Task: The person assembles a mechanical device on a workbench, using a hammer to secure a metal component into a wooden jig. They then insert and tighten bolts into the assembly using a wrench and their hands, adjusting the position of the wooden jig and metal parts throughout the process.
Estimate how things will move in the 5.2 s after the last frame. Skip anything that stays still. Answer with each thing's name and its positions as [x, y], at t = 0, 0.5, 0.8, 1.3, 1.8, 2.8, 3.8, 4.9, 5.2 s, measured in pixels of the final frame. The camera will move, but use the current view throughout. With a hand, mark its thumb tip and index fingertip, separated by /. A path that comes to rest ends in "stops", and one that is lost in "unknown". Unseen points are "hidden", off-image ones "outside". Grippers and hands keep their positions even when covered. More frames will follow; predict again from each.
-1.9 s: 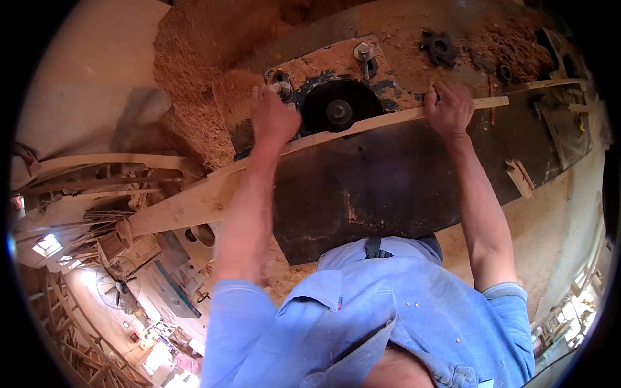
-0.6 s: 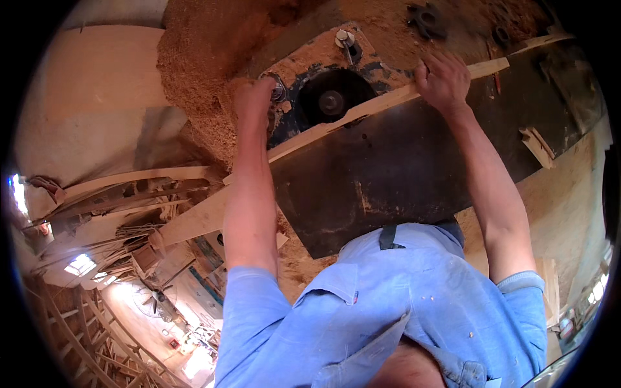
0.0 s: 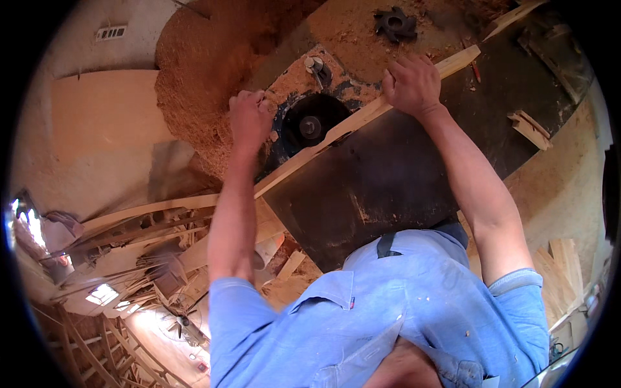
wooden-handled hammer: [548, 66] [548, 66] [548, 66] [548, 66] [548, 66] [558, 66] [307, 119] [342, 4] [288, 36]
long wooden jig fence with metal base: [354, 120] [359, 117] [362, 117] [381, 108] [381, 108] [354, 128] [335, 134] [333, 138] [329, 139]
steel clamping bolt with lever: [260, 105] hidden hidden hidden hidden [258, 121] stops
left hand: [267, 104]/[262, 94] [308, 76]/[306, 67] [311, 76]/[313, 62] [302, 58]/[296, 61] [314, 63]/[307, 61] [250, 157]/[249, 156] [254, 154]/[252, 152] stops
right hand: [390, 71]/[396, 75] [386, 73]/[394, 76] [385, 79]/[393, 83] [374, 83]/[382, 82] [409, 85]/[399, 72] [565, 86]/[566, 88] [319, 107]/[289, 117] [344, 4]/[331, 5] [256, 43]/[247, 36]

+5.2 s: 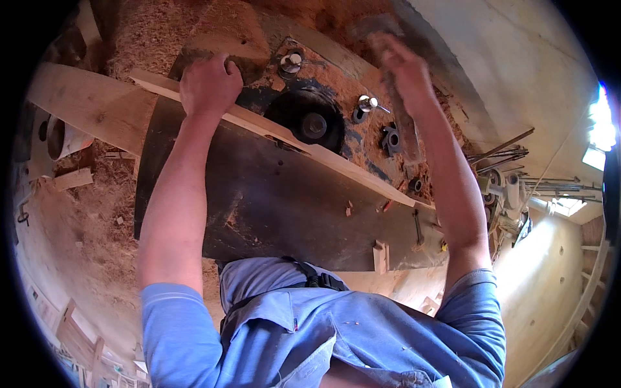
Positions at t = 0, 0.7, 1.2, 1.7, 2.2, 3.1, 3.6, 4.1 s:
wooden-handled hammer: [394, 82] [363, 76] [433, 240] [438, 222] [425, 178] stops
short grooved wooden block: [381, 257] [381, 257] [381, 257] [381, 257] [381, 257] [363, 240] [335, 217] [288, 187]
long wooden jig fence with metal base: [296, 144] [298, 144] [290, 126] [299, 132] stops
small wood chip: [347, 211] [347, 211] [347, 211] [349, 210] [324, 253] stops
left hand: [226, 64]/[222, 60] [223, 64]/[219, 59] [211, 49]/[203, 43] [340, 202]/[341, 190] [302, 265]/[300, 251] [290, 306]/[282, 298] [311, 257]/[292, 245] [263, 179]/[248, 168]
right hand: [385, 53]/[381, 37] [370, 97]/[364, 74] [431, 232]/[434, 221] [439, 233]/[443, 214] [425, 168]/[421, 155] [364, 248]/[367, 229] [348, 217]/[354, 203] [315, 192]/[314, 189]

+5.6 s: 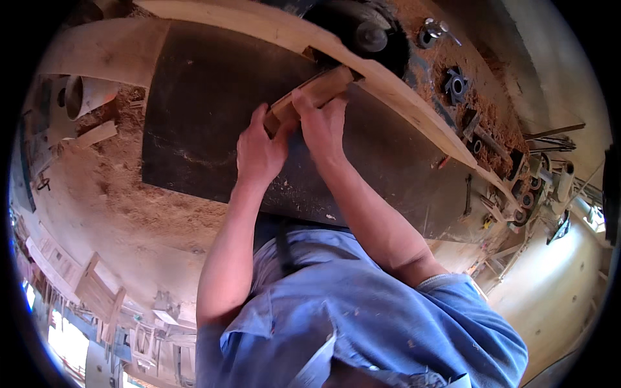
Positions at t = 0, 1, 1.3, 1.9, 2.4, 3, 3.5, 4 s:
short grooved wooden block: [310, 97] [359, 108] [359, 107] [347, 101] [337, 104] [374, 186] [478, 208] [469, 128]
left hand: [289, 116]/[266, 104] [156, 166]/[167, 145] [153, 169]/[165, 148] [156, 171]/[160, 143] [157, 165]/[168, 145] [156, 163]/[150, 160] [239, 242]/[226, 233] [219, 267]/[210, 260]
right hand: [299, 93]/[326, 83] [367, 107]/[370, 108] [367, 107]/[366, 109] [357, 99]/[357, 99] [341, 98]/[346, 100] [368, 191]/[398, 178] [470, 201]/[486, 196] [478, 127]/[491, 113]

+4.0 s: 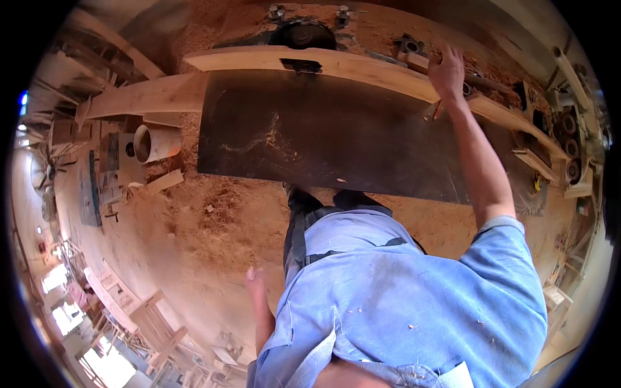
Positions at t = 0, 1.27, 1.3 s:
left hand: [262, 270]/[256, 266] [240, 263]/[237, 259] [237, 260]/[234, 256]
right hand: [435, 61]/[433, 43] [297, 204]/[289, 195] [301, 207]/[294, 198]

